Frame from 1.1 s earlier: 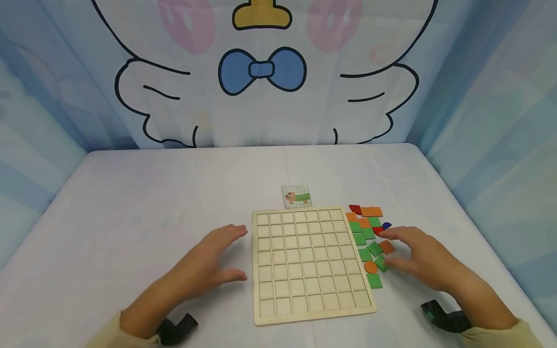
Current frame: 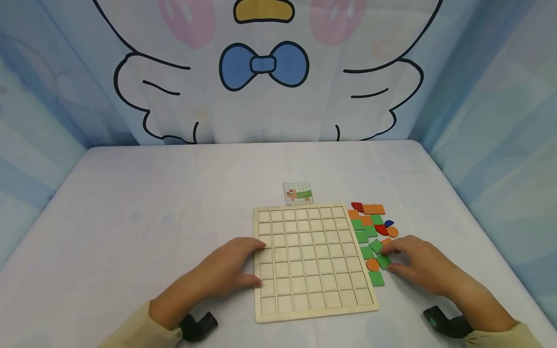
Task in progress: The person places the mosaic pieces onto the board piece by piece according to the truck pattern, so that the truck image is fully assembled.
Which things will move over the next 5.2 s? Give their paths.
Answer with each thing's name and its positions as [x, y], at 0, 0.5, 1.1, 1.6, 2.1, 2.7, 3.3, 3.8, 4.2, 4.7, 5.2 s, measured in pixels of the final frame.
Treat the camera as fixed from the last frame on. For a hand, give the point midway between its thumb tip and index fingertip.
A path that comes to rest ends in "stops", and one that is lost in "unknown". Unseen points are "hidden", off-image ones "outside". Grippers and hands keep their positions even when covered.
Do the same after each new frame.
green square tile: [383, 261] [383, 259] [384, 259] [380, 257] [366, 259] [354, 265] stops
right hand: [383, 261] [383, 258] [382, 260] [380, 257] [365, 260] [352, 266] [354, 266] [355, 265] [355, 265] [364, 254] [375, 250]

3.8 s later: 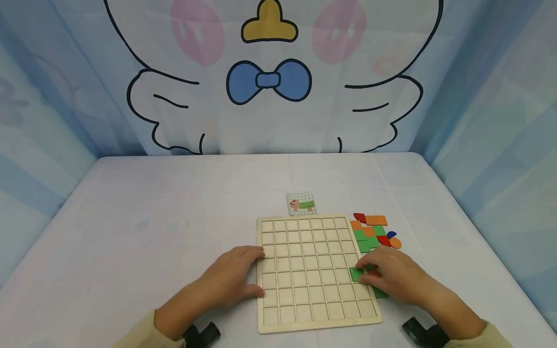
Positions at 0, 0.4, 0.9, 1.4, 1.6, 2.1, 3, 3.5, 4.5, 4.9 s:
green square tile: [378, 255] [378, 255] [378, 255] [378, 255] [378, 257] [379, 258] [381, 258] [372, 260] [344, 270] [343, 275]
right hand: [357, 274] [357, 275] [366, 264] [378, 259] [378, 260] [380, 258] [381, 261] [374, 261] [344, 271] [342, 274]

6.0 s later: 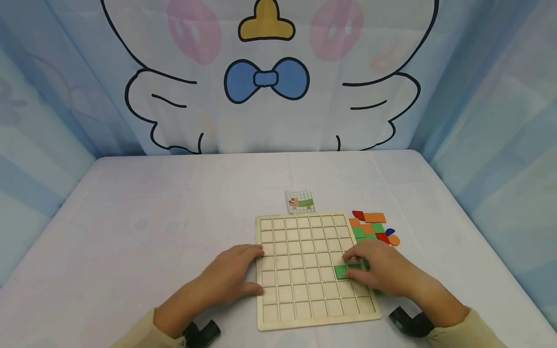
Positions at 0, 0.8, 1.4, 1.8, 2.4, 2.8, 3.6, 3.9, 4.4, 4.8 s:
green square tile: [368, 261] [368, 261] [370, 257] [374, 256] [376, 258] [375, 258] [375, 257] [373, 255] [361, 257] [348, 262]
right hand: [345, 266] [366, 255] [370, 257] [373, 255] [375, 257] [375, 258] [373, 258] [371, 257] [359, 258] [346, 262]

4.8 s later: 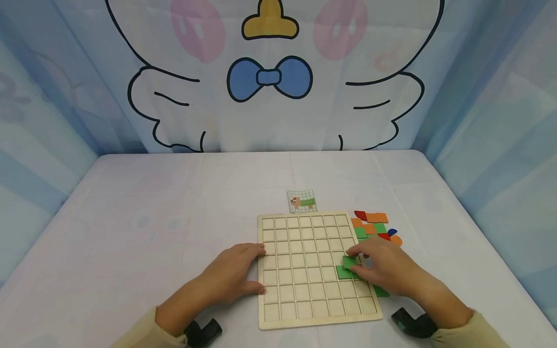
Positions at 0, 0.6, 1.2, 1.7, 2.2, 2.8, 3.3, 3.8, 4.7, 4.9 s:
green square tile: [350, 262] [336, 266] [329, 269] stops
right hand: [348, 262] [335, 264] [328, 267] [328, 270] [328, 270] [329, 270] [328, 271] [331, 270] [366, 247] [366, 249]

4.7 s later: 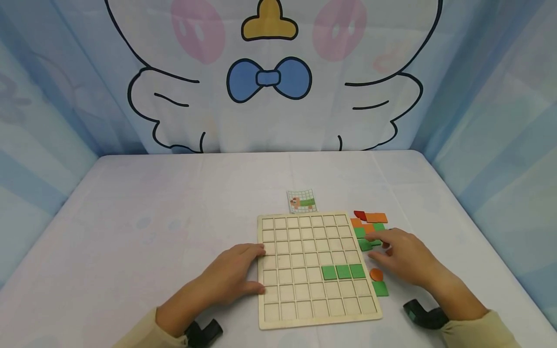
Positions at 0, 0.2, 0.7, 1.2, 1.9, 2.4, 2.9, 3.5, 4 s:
green square tile: [365, 245] [365, 245] [366, 247] [368, 251] [369, 251] [366, 249] [353, 253] [327, 264] [316, 271]
right hand: [366, 247] [366, 249] [366, 249] [367, 251] [366, 252] [364, 250] [350, 253] [325, 262] [314, 268]

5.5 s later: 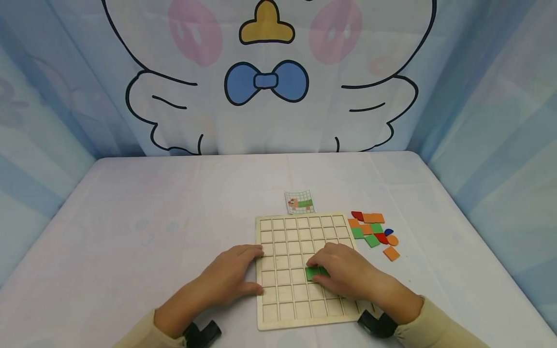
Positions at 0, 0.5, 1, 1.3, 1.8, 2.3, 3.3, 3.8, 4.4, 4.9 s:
green square tile: [372, 241] [372, 241] [372, 241] [372, 241] [371, 241] [371, 243] [369, 248] [368, 247] [345, 248] [325, 251]
right hand: [311, 271] [317, 264] [346, 246] [365, 239] [369, 245] [367, 245] [368, 248] [367, 248] [345, 248] [326, 250]

